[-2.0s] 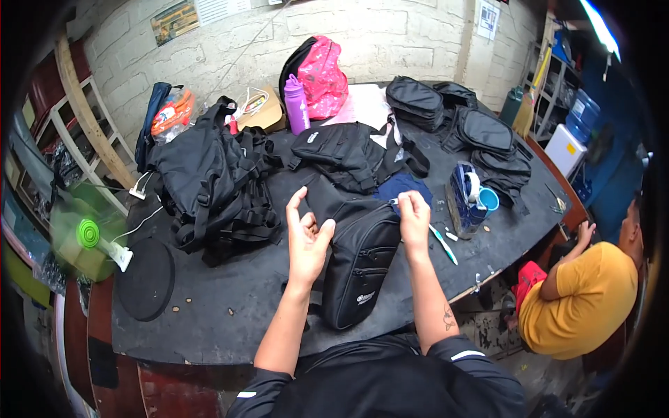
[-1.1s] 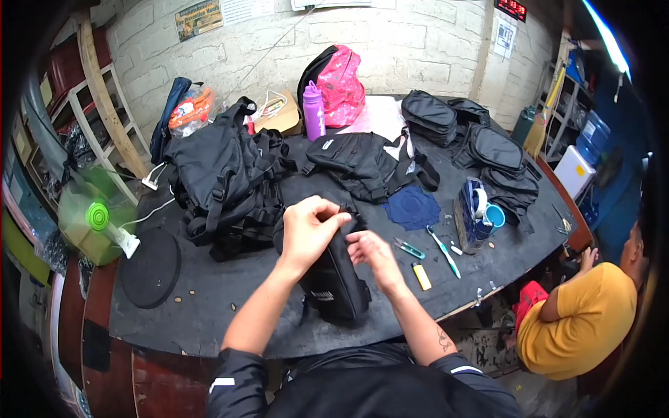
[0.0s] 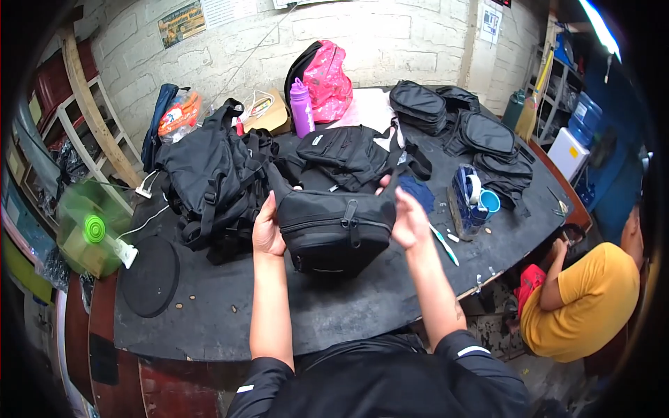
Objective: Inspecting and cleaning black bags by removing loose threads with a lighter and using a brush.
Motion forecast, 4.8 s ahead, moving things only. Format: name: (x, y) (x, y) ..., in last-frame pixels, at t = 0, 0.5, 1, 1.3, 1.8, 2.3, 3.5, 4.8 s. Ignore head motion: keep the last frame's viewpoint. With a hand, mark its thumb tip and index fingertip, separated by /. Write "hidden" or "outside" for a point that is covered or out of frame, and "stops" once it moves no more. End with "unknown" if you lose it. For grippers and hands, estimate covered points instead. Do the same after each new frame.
black Yamaha leg bag with straps: (334, 230) (349, 228) (343, 254) (345, 268) (336, 225) (343, 219) (343, 212) (319, 237)
left hand: (264, 193)/(287, 188) (281, 199)/(295, 195) (292, 240)/(301, 242) (338, 244)/(348, 237) (269, 197)/(278, 191) (280, 182)/(301, 180) (271, 175)/(290, 169) (279, 160)/(296, 156)
right hand: (398, 190)/(383, 184) (412, 170)/(413, 172) (379, 236)/(387, 223) (352, 210)/(353, 198) (384, 165)/(387, 160) (387, 176)/(393, 157) (392, 157)/(392, 149) (363, 207)/(362, 179)

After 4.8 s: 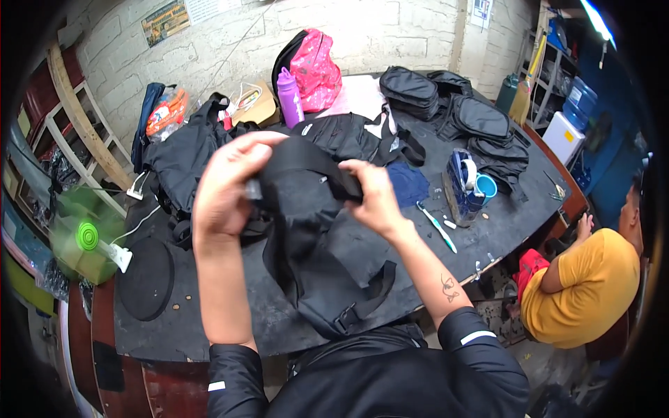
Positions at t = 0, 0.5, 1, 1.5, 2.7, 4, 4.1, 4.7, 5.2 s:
black Yamaha leg bag with straps: (308, 230) (337, 268) (338, 278) (330, 264) (345, 277) (347, 275) stops
yellow lighter: (416, 254) (416, 254) (416, 254) (411, 246) (355, 210) (356, 212) (356, 211) hidden hidden
left hand: (261, 152)/(279, 147) (225, 243)/(231, 242) (296, 229)/(286, 210) (318, 178)/(316, 173) (327, 178)/(333, 183) (332, 178)/(335, 186) (332, 177)/(336, 186) (337, 177)/(340, 187) (338, 177)/(340, 185)
right hand: (354, 196)/(351, 167) (395, 196)/(405, 185) (375, 220)/(382, 188) (408, 250)/(421, 241) (341, 208)/(354, 200) (340, 208)/(353, 203) (342, 208)/(353, 202) (348, 202)/(353, 203) (365, 190)/(363, 193)

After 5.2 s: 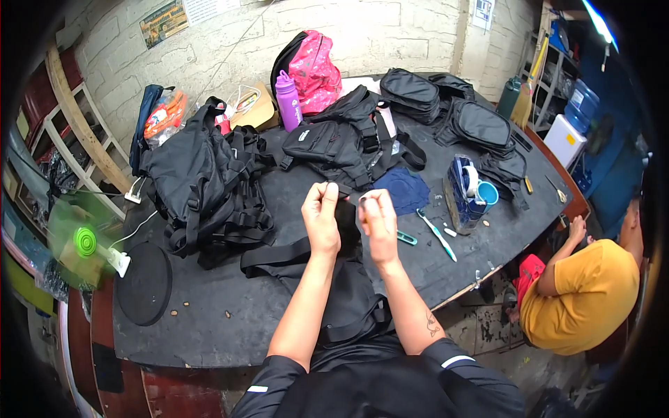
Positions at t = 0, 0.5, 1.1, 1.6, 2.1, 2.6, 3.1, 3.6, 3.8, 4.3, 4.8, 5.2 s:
black Yamaha leg bag with straps: (349, 286) (344, 287) (342, 288) (343, 288) (341, 288) (341, 287) (340, 287) (333, 287) (333, 287) (345, 273) (331, 245) (329, 245)
yellow lighter: hidden (360, 222) (358, 224) (359, 223) (350, 224) (352, 223) (351, 226) (408, 182) (398, 196) (391, 183) (386, 174) (366, 218)
left hand: (336, 187)/(338, 196) (334, 192)/(333, 199) (333, 197)/(328, 202) (327, 196)/(330, 195) (330, 196)/(330, 198) (324, 210)/(323, 207) (325, 212)/(322, 209) (346, 229)/(342, 195) (325, 219)/(334, 206) (311, 256)/(308, 227) (241, 224)/(225, 199) (295, 245)/(286, 256)
right hand: (364, 202)/(362, 204) (348, 213)/(357, 211) (346, 216)/(355, 215) (344, 215)/(353, 214) (334, 217)/(344, 213) (339, 219)/(348, 210) (339, 222)/(348, 215) (391, 169)/(386, 175) (379, 197)/(376, 189) (387, 189)/(384, 181) (378, 171)/(381, 168) (351, 228)/(362, 226)

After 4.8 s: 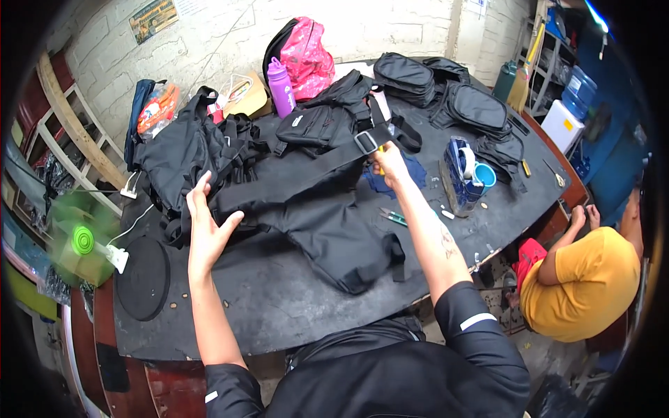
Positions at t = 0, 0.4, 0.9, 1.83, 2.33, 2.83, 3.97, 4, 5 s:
yellow lighter: (379, 157) (360, 201) (386, 223) (422, 218) stops
left hand: (233, 212)/(216, 188) (290, 232)/(281, 244) (284, 241)/(285, 243) (352, 262)/(355, 257) (339, 249)/(341, 257) (335, 256)/(336, 262) (350, 268)/(351, 262) (351, 267)/(351, 262) (357, 270)/(357, 269)
right hand: (371, 154)/(374, 151) (346, 213)/(357, 210) (378, 242)/(370, 224) (365, 267)/(353, 260) (358, 257)/(344, 242) (367, 229)/(366, 207) (369, 239)/(364, 219) (364, 252)/(358, 233) (354, 256)/(347, 246)

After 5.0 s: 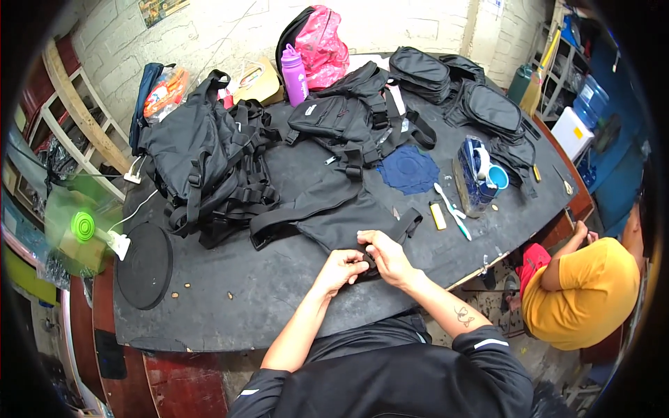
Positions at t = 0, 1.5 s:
black Yamaha leg bag with straps: (340, 217) (353, 230)
left hand: (369, 265)/(368, 264) (329, 242)/(331, 226)
right hand: (366, 251)/(360, 241) (405, 232)/(414, 207)

